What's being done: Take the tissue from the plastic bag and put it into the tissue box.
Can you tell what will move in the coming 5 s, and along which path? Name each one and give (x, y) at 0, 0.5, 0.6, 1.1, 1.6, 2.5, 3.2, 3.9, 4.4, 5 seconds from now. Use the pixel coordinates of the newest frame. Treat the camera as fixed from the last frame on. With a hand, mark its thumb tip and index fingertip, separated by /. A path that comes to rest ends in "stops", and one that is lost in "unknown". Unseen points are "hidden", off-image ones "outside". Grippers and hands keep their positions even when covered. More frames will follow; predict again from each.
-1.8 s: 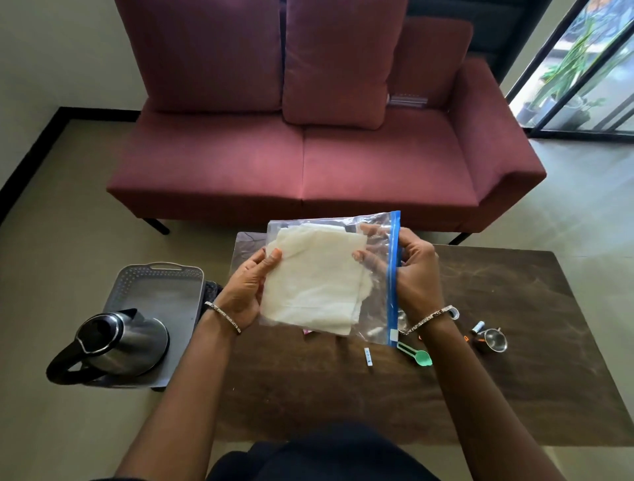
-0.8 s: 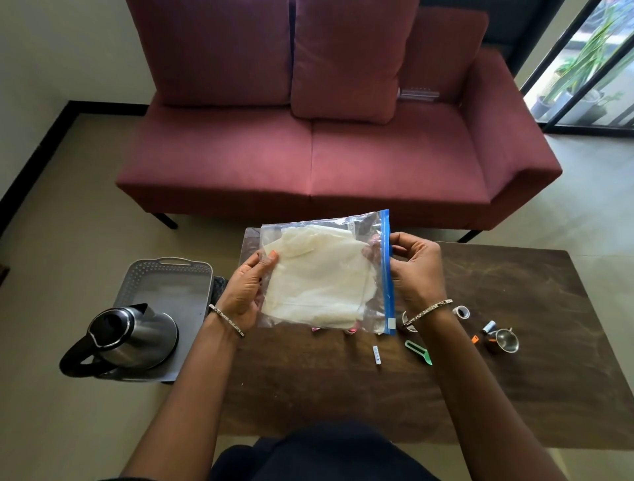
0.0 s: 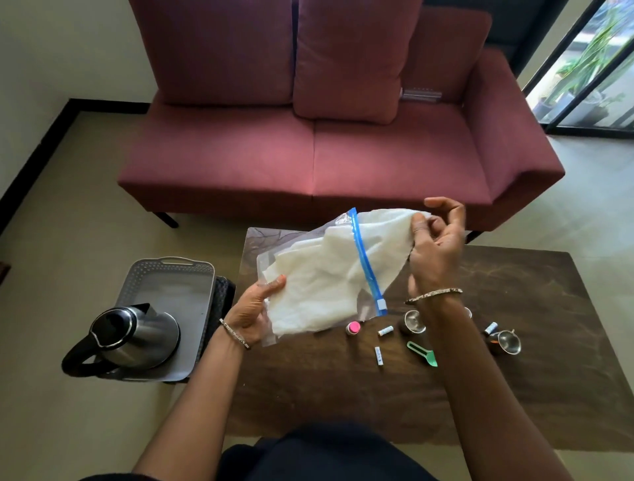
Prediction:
clear zip bag of tissues with blue seal: (317, 280) (272, 328) (263, 339) (260, 359) (272, 315) (269, 353) stops
white tissue: (381, 243) (376, 291) (369, 300) (322, 298) (330, 296) (331, 295) (326, 281) (322, 287) (332, 276) (332, 278)
left hand: (288, 281)/(298, 276) (253, 328)/(259, 326) (246, 337)/(249, 335) (256, 367)/(231, 381) (279, 333)/(260, 310) (294, 277)/(291, 264) (295, 262)/(304, 258) (281, 268)/(294, 261) (297, 271)/(297, 265) (292, 279)/(295, 273)
right hand: (418, 216)/(427, 205) (382, 272)/(383, 264) (367, 288)/(369, 279) (324, 289)/(339, 269) (337, 286)/(343, 272) (341, 286)/(344, 280) (347, 263)/(346, 265) (357, 281)/(358, 270) (367, 268)/(365, 262) (363, 271)/(362, 262)

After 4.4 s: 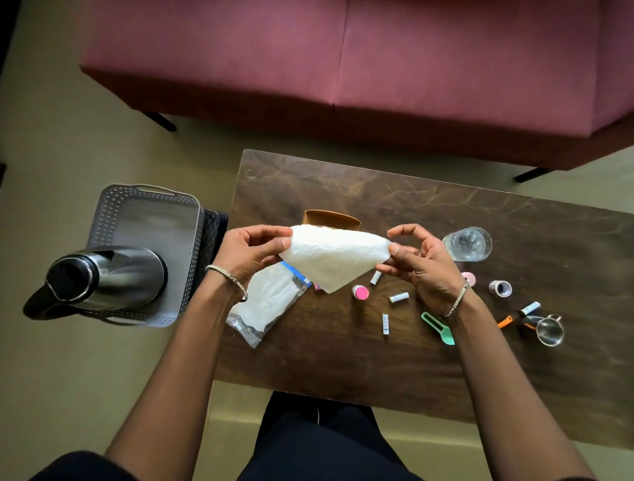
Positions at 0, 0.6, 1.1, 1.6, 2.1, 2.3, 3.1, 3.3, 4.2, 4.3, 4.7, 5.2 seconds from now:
white tissue: (337, 254) (338, 255) (336, 250) (332, 236) (331, 222) (331, 221) (336, 222) (346, 228) (387, 224) stops
brown wooden tissue holder: (332, 219) (332, 219) (332, 219) (332, 219) (332, 219) (332, 219) (335, 232) (345, 237) (385, 236) stops
left hand: (288, 243)/(290, 234) (282, 251)/(288, 242) (294, 240)/(295, 233) (302, 216)/(302, 222) (300, 215)/(301, 221) (294, 211)/(296, 219) (312, 232)/(314, 209) (323, 238)/(326, 216) (362, 235)/(366, 211) (362, 234)/(366, 211) (350, 237)/(353, 208) (353, 228)/(357, 212)
right hand: (389, 247)/(387, 236) (383, 253)/(384, 234) (384, 247)/(380, 243) (366, 233)/(367, 234) (362, 230)/(364, 231) (364, 230)/(365, 230) (366, 248)/(367, 224) (369, 250)/(373, 226) (407, 245)/(413, 228) (408, 245)/(413, 228) (413, 249)/(422, 224) (420, 241)/(417, 233)

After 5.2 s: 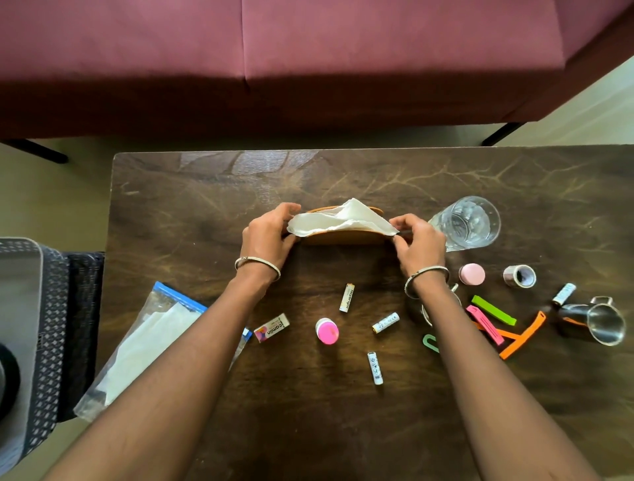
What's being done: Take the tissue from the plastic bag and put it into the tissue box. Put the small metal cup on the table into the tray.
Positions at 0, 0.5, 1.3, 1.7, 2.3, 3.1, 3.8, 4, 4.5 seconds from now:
small steel cup: (429, 310) (429, 310) (429, 310) (429, 310) (429, 310) (440, 310) (397, 479) outside outside
small steel cup: (598, 322) (598, 322) (598, 322) (598, 322) (598, 322) (600, 322) (576, 466) outside outside
left hand: (298, 236)/(297, 210) (297, 232)/(298, 225) (241, 294)/(246, 286) (279, 348)/(284, 343) (454, 361)/(427, 298) (445, 337)/(439, 288) outside/(388, 464) outside outside
right hand: (397, 235)/(391, 224) (400, 227)/(393, 225) (386, 277)/(383, 264) (366, 388)/(359, 379) (577, 370)/(575, 362) (598, 344)/(606, 306) outside/(588, 441) outside outside

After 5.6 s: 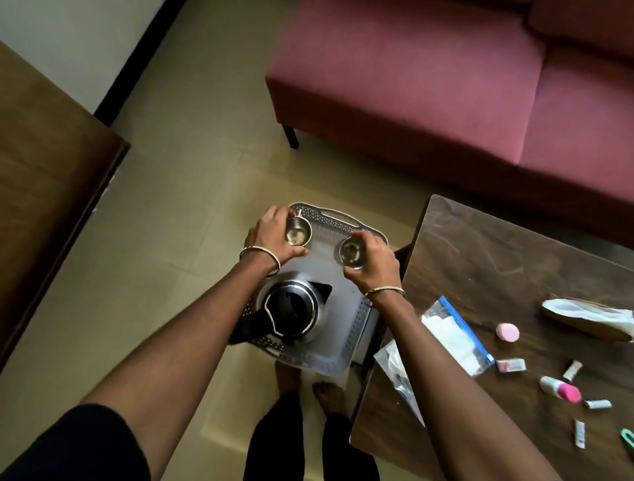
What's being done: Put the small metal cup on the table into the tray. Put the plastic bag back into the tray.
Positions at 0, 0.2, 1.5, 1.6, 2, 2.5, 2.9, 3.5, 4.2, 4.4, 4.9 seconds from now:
clear zip bag of tissues with blue seal: (441, 352) (441, 352) (441, 352) (441, 352) (441, 352) (441, 352) (441, 352) (433, 353) (542, 445) outside outside
small steel cup: (352, 252) (337, 246) (326, 238) stops
left hand: (310, 253)/(292, 217) (308, 253)/(293, 220) (304, 234)/(287, 210) (300, 218)/(285, 212) (356, 238)/(356, 236) (468, 347)/(467, 346) (495, 378)/(488, 372) (480, 367)/(474, 366) (585, 443)/(583, 438) outside unknown
right hand: (347, 270)/(352, 238) (331, 262)/(336, 232) (322, 252)/(331, 223) (332, 252)/(343, 232) (402, 290)/(402, 281) (530, 385)/(521, 375) (514, 397)/(508, 388) (501, 391)/(491, 376) (596, 442)/(597, 430) outside unknown

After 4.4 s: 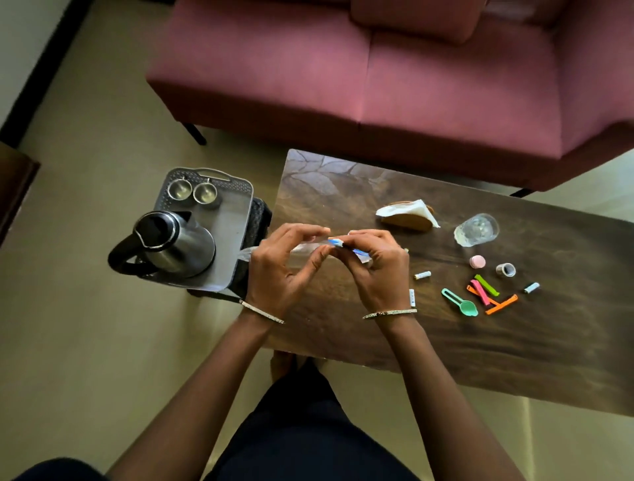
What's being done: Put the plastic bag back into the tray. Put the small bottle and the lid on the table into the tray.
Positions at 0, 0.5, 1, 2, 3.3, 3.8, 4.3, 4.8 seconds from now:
clear zip bag of tissues with blue seal: (307, 254) (319, 269) (332, 212) (201, 170) (202, 198) (188, 197) stops
left hand: (326, 243)/(323, 232) (304, 235)/(308, 238) (226, 178)/(238, 178) (113, 134)/(111, 134) (153, 165)/(155, 173) (122, 162)/(122, 162) (219, 203)/(223, 198) (338, 245)/(339, 239)
right hand: (335, 249)/(337, 238) (324, 246)/(330, 237) (454, 195)/(456, 197) (216, 147)/(220, 147) (199, 188)/(212, 179) (224, 188)/(225, 186) (298, 217)/(294, 216) (407, 266)/(403, 265)

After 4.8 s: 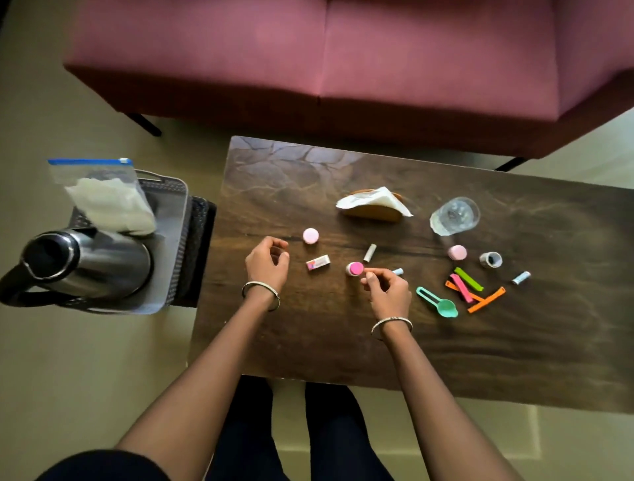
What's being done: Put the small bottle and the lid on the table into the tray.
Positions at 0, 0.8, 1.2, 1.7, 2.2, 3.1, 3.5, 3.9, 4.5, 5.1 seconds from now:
small jar with pale pink lid: (311, 236) (308, 245) (340, 237) (347, 246) (276, 247) (181, 212) (173, 200) (173, 201) (167, 199) (164, 199)
small jar with pale pink lid: (457, 253) (457, 253) (457, 253) (455, 261) (371, 250) (195, 203) (187, 200) (187, 202) (181, 200) (180, 200)
left hand: (284, 257)/(286, 250) (313, 251)/(313, 240) (349, 242)/(348, 228) (353, 251)/(353, 235) (282, 254)/(274, 236) (175, 210)/(172, 199) (168, 200)/(171, 200) (170, 195)/(171, 195) (168, 202)/(169, 190) (225, 249)/(228, 246)
right hand: (369, 275)/(363, 274) (438, 281)/(433, 277) (464, 261)/(474, 252) (456, 263)/(462, 254) (362, 254)/(375, 242) (181, 204)/(192, 189) (178, 201)/(180, 189) (181, 192)/(186, 199) (179, 197)/(181, 200) (254, 246)/(249, 240)

